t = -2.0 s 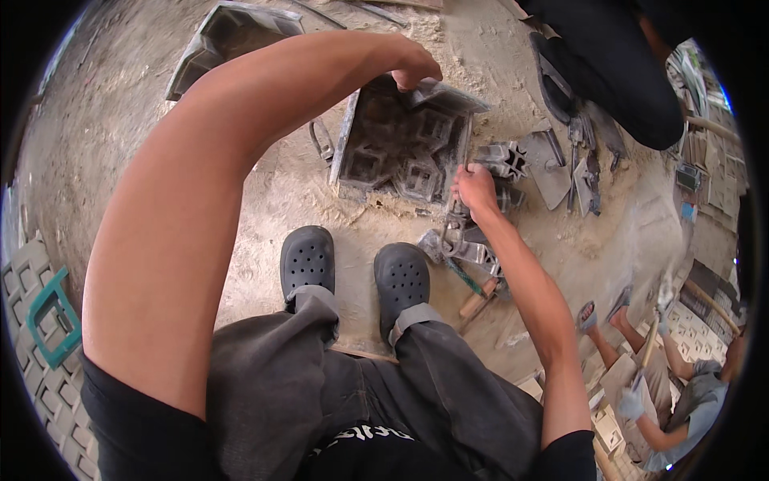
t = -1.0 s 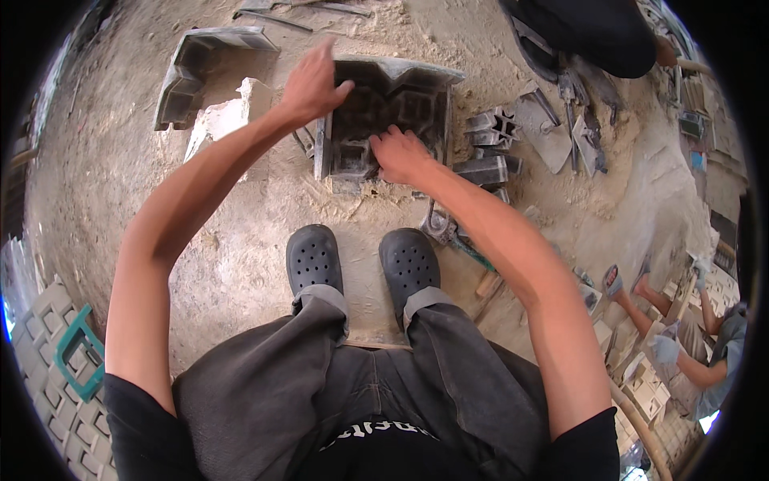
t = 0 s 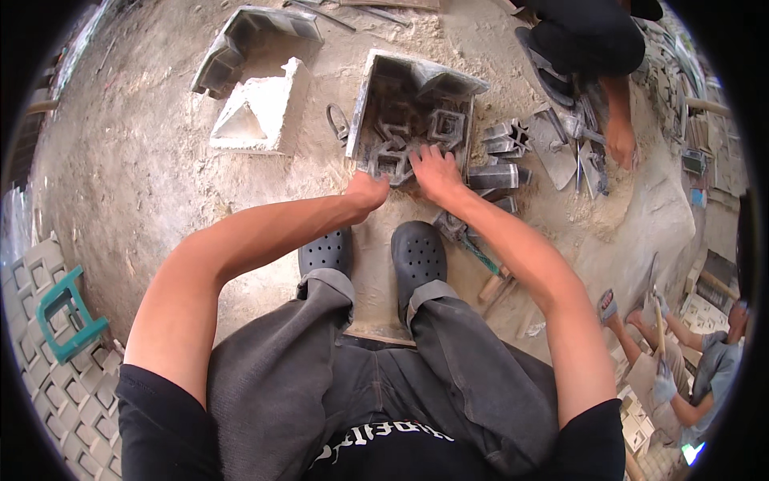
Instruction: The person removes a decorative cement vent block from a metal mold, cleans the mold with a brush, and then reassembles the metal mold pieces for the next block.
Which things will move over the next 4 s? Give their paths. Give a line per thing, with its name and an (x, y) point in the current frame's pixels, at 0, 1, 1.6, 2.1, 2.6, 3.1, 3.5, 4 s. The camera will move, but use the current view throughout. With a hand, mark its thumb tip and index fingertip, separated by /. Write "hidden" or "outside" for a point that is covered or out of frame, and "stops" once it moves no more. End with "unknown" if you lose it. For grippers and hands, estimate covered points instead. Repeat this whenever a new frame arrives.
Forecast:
star-patterned metal mold insert: (412, 138) (440, 126) (422, 126) (271, 180) (253, 184) (256, 174) (253, 181) (253, 181)
left hand: (387, 176)/(367, 184) (439, 164)/(416, 179) (370, 129)/(341, 44) (261, 168)/(240, 178) (254, 160)/(229, 172) (247, 138)/(241, 136) (219, 73)/(201, 76) (220, 76)/(212, 76)
right hand: (424, 183)/(416, 155) (435, 174)/(448, 154) (442, 156)/(444, 148) (303, 166)/(308, 151) (423, 176)/(424, 177) (424, 201)/(425, 201) (430, 198)/(430, 196) (437, 195)/(437, 193)

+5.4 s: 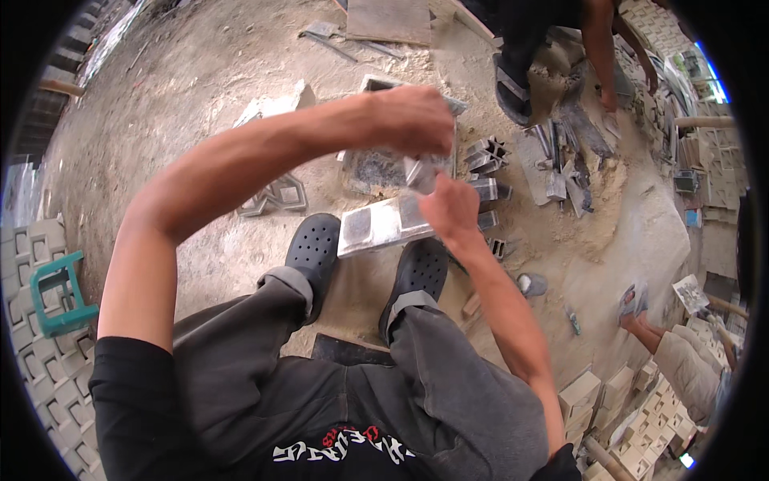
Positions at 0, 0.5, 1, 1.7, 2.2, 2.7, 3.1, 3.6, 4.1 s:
L-shaped metal mold wall: (396, 214) (418, 200) (428, 186) (428, 179) (429, 178) (428, 178) (428, 178) (425, 176) (423, 195)
left hand: (419, 145)/(410, 140) (317, 114)/(331, 103) (332, 204)/(345, 136) (352, 189)/(348, 122) (349, 185)/(335, 139) (343, 181)/(332, 162) (341, 187)/(328, 182) (367, 178)/(360, 196) (363, 185)/(366, 198)
right hand: (420, 195)/(431, 178) (431, 189)/(436, 197) (441, 182)/(445, 181) (442, 174)/(451, 172) (443, 172)/(445, 169) (444, 170)/(446, 172) (441, 166)/(449, 170) (443, 128)/(463, 144) (456, 154)/(463, 157)

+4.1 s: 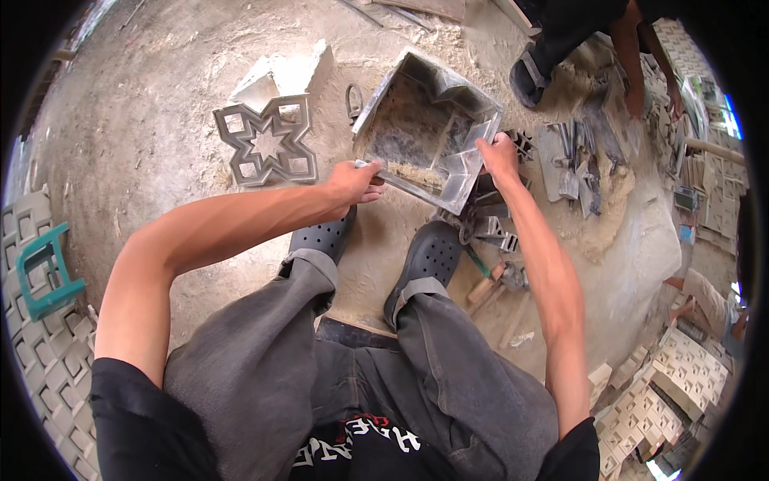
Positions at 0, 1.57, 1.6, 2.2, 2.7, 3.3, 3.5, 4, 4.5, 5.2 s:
L-shaped metal mold wall: (445, 180) (434, 175) (430, 173) (449, 157) (447, 162) (446, 169) stops
left hand: (380, 163)/(381, 176) (458, 152)/(468, 146) (455, 152)/(466, 145) (356, 136)/(377, 111) (380, 106)/(365, 92) (368, 139)/(340, 129) (366, 142)/(341, 129) (360, 146)/(354, 159) (354, 144)/(353, 153) (356, 138)/(354, 149)
right hand: (478, 139)/(483, 143) (455, 196)/(456, 158) (452, 198)/(451, 166) (431, 178)/(447, 178) (436, 188)/(436, 187) (504, 128)/(504, 138) (477, 148)/(479, 165) (462, 170)/(471, 159) (460, 173)/(464, 163) (462, 161)/(474, 162)

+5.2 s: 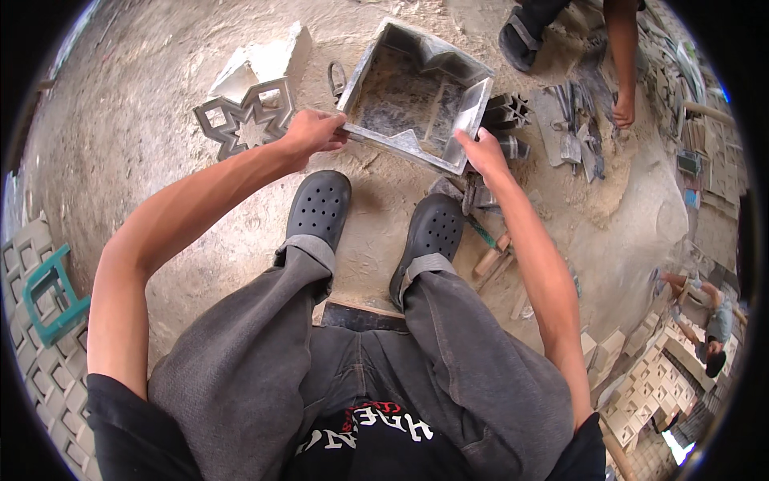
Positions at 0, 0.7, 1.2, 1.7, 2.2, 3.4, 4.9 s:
L-shaped metal mold wall: (440, 142) (440, 137) (437, 127) (433, 129) (437, 129) stops
metal loop clamp: (469, 196) (469, 196) (469, 196) (469, 196) (469, 196) (486, 179) (494, 179)
left hand: (344, 116)/(344, 128) (383, 144)/(375, 65) (381, 129)/(371, 63) (402, 99)/(366, 50) (367, 108)/(351, 91) (464, 168)/(465, 152) (490, 189)/(471, 173)
right hand: (458, 130)/(471, 131) (461, 115)/(475, 140) (476, 113)/(470, 127) (449, 127)/(464, 136) (460, 124)/(468, 128) (475, 134)/(481, 139) (479, 147)/(475, 158)

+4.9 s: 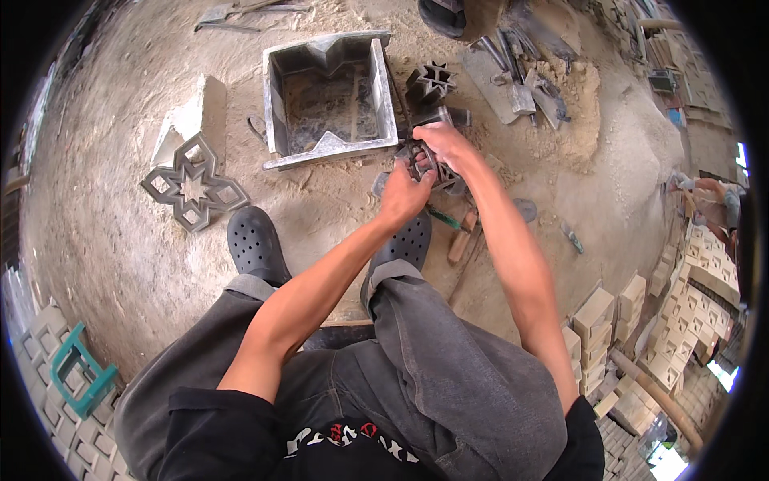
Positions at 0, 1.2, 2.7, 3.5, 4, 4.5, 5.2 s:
metal loop clamp: (256, 129) (256, 129) (256, 129) (256, 129) (263, 123) (262, 141) (265, 182)
metal loop clamp: (423, 161) (391, 161) (399, 183) stops
left hand: (434, 171)/(413, 160) (372, 158)/(369, 119) (308, 69)/(319, 37) (264, 113)/(257, 119) (282, 117)/(272, 128) (268, 134)/(245, 126) (282, 166)/(270, 138)
right hand: (412, 131)/(412, 143) (385, 171)/(393, 163) (383, 85)/(407, 89) (368, 73)/(399, 51) (328, 153)/(325, 142) (330, 149)/(321, 140) (321, 151)/(323, 146)

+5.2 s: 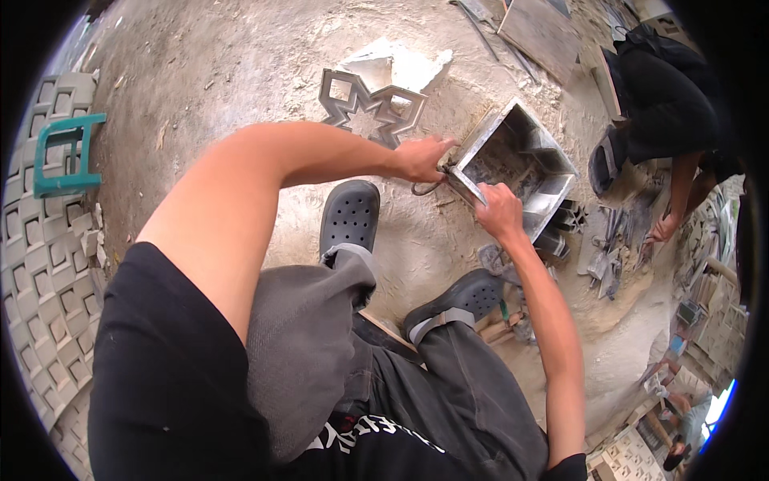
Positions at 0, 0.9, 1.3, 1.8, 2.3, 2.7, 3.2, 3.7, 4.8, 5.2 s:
metal loop clamp: (431, 180) (449, 159) (430, 158) (449, 159) (443, 179) (446, 179) (450, 193) stops
left hand: (445, 178)/(453, 149) (451, 169)/(452, 158) (457, 158)/(451, 158) (448, 169)/(443, 159) (446, 189)/(427, 170) (447, 191)/(435, 178) (474, 133)/(474, 105) (501, 128)/(528, 111) (541, 158)/(558, 136) (490, 161)/(508, 139)
right hand: (479, 195)/(483, 194) (476, 195)/(486, 196) (475, 195)/(484, 195) (479, 196)/(486, 195) (471, 191)/(483, 194) (473, 195)/(483, 181) (555, 203)/(558, 220) (553, 187)/(554, 197) (514, 255)/(500, 262) (517, 267)/(494, 263)

